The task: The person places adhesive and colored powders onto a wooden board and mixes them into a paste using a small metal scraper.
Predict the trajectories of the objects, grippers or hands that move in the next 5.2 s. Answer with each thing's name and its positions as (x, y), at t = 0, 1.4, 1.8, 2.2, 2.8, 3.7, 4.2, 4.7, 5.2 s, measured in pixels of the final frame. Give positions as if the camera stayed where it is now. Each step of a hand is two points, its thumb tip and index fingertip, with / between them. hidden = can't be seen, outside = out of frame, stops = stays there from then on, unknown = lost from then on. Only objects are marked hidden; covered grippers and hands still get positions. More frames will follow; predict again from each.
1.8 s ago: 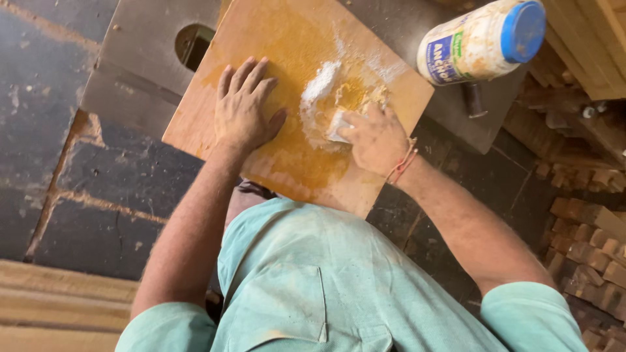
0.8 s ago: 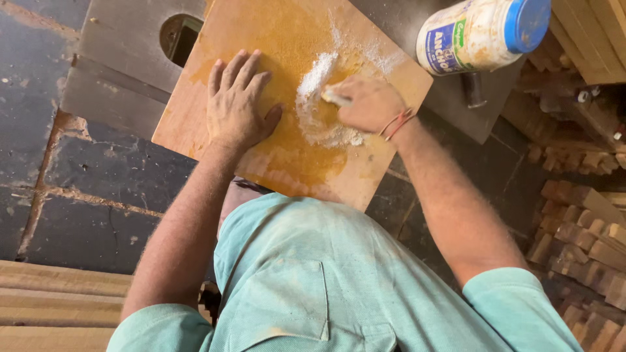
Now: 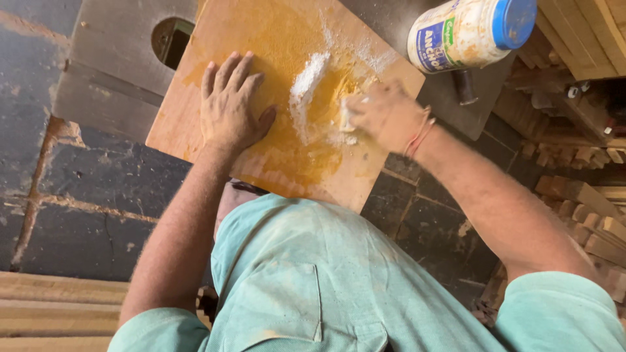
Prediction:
small metal scraper: (348, 114) (354, 117) (369, 110) (349, 131) (348, 121) (342, 129) (338, 127) (346, 133) (350, 116)
right hand: (371, 135)/(353, 127) (351, 91)/(349, 107) (359, 91)/(350, 93) (354, 150)/(348, 125) (360, 133)/(345, 119) (343, 146)/(342, 121) (349, 143)/(338, 131) (350, 151)/(348, 132) (353, 118)/(364, 119)

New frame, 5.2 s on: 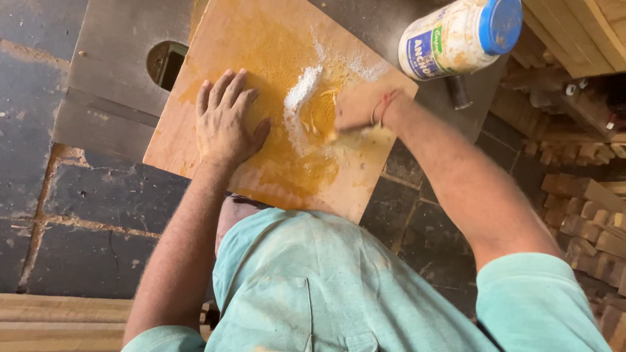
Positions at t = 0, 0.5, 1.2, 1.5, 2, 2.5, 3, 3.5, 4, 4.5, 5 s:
small metal scraper: (339, 122) (334, 127) (295, 138) (328, 122) (327, 133) (326, 83) (356, 96) (353, 114) (357, 117) (327, 131) (334, 140)
right hand: (342, 124)/(354, 123) (330, 149)/(335, 122) (317, 160)/(314, 149) (350, 141)/(341, 128) (327, 156)/(332, 127) (347, 98)/(336, 90) (360, 103)/(359, 93) (356, 92)/(348, 106) (356, 92)/(343, 106) (334, 150)/(329, 122) (340, 152)/(332, 131)

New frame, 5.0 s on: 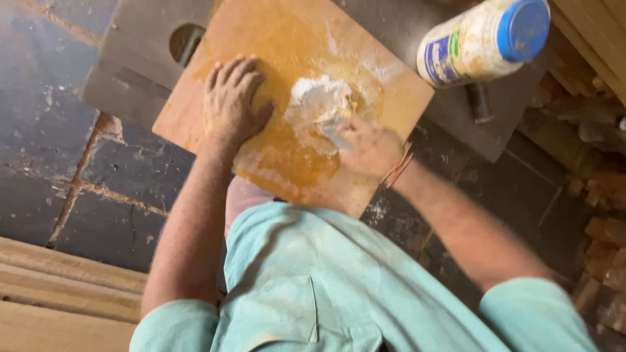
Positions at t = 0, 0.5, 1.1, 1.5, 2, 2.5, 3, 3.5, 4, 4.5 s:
small metal scraper: (335, 133) (341, 123) (307, 122) (298, 68) (328, 92) (375, 108) (372, 115) (369, 99) (336, 108) (342, 100)
left hand: (269, 103)/(259, 76) (264, 98)/(255, 78) (256, 92)/(251, 81) (249, 86)/(247, 75) (251, 84)/(248, 77) (263, 86)/(258, 74) (272, 87)/(266, 75) (272, 89)/(268, 75) (269, 88)/(268, 75) (267, 88)/(266, 73)
right hand: (340, 146)/(335, 124) (348, 140)/(348, 127) (322, 134)/(322, 126) (315, 71)/(321, 66) (346, 93)/(348, 90) (373, 113)/(372, 113) (376, 97)/(369, 108) (373, 78)/(361, 80) (336, 122)/(337, 104) (339, 108)/(341, 95)

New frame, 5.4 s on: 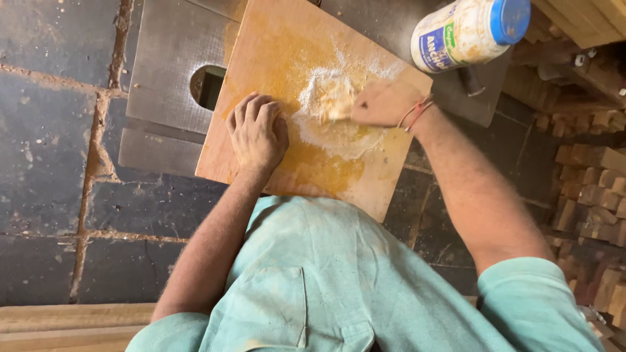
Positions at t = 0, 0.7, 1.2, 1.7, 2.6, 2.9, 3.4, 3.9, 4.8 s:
small metal scraper: (342, 110) (350, 106) (343, 91) (337, 89) (376, 104) (356, 108) (332, 118) (340, 109) (278, 18)
left hand: (278, 122)/(276, 111) (277, 121)/(276, 110) (279, 122)/(277, 113) (278, 122)/(276, 111) (275, 119)/(263, 98) stops
right hand: (354, 118)/(366, 121) (351, 118)/(349, 103) (349, 108)/(335, 89) (347, 99)/(337, 91) (375, 92)/(355, 89) (359, 92)/(346, 83) (339, 129)/(322, 113) (346, 124)/(333, 109) (290, 11)/(301, 16)

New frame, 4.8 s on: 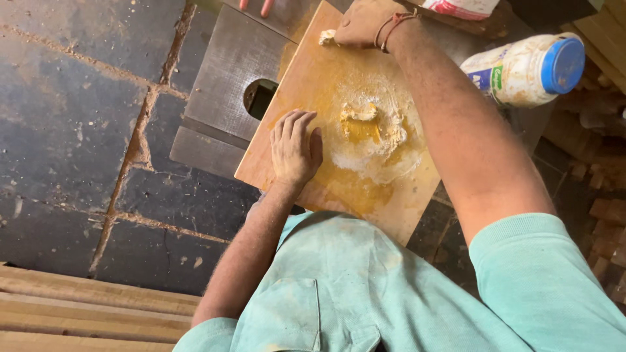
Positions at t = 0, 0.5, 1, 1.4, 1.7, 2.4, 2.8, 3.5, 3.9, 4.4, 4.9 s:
small metal scraper: (331, 38) (357, 130) (395, 136) (379, 165) (363, 74) (371, 114) (411, 109) (407, 131) (390, 154) (388, 144) (390, 146)
right hand: (344, 34)/(352, 40) (368, 143)/(361, 130) (387, 127)/(382, 112) (379, 178)/(380, 167) (380, 81)/(382, 80) (378, 122)/(377, 112) (416, 111)/(420, 124) (402, 114)/(393, 117) (396, 169)/(386, 149) (398, 152)/(383, 138) (397, 164)/(389, 142)

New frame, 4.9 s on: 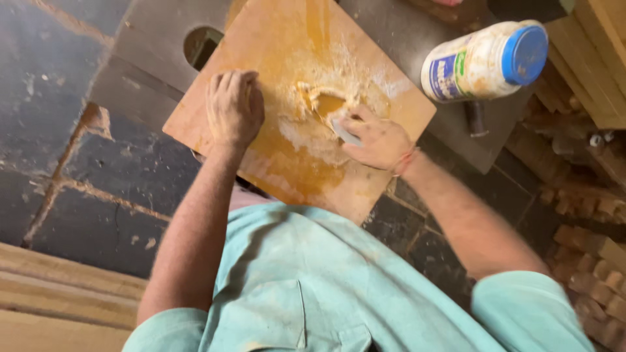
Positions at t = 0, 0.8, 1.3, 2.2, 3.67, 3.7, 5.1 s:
small metal scraper: (343, 128) (327, 136) (348, 107) (334, 81) (326, 115) (325, 122) (339, 136)
left hand: (262, 88)/(259, 78) (257, 84)/(254, 77) (261, 85)/(257, 77) (266, 90)/(268, 78) (270, 174)/(288, 99) (271, 173)/(288, 98) (277, 172)/(288, 96)
right hand: (349, 148)/(343, 124) (345, 141)/(340, 144) (377, 116)/(356, 111) (338, 91)/(336, 87) (320, 126)/(330, 109) (321, 133)/(329, 117) (338, 141)/(340, 124)

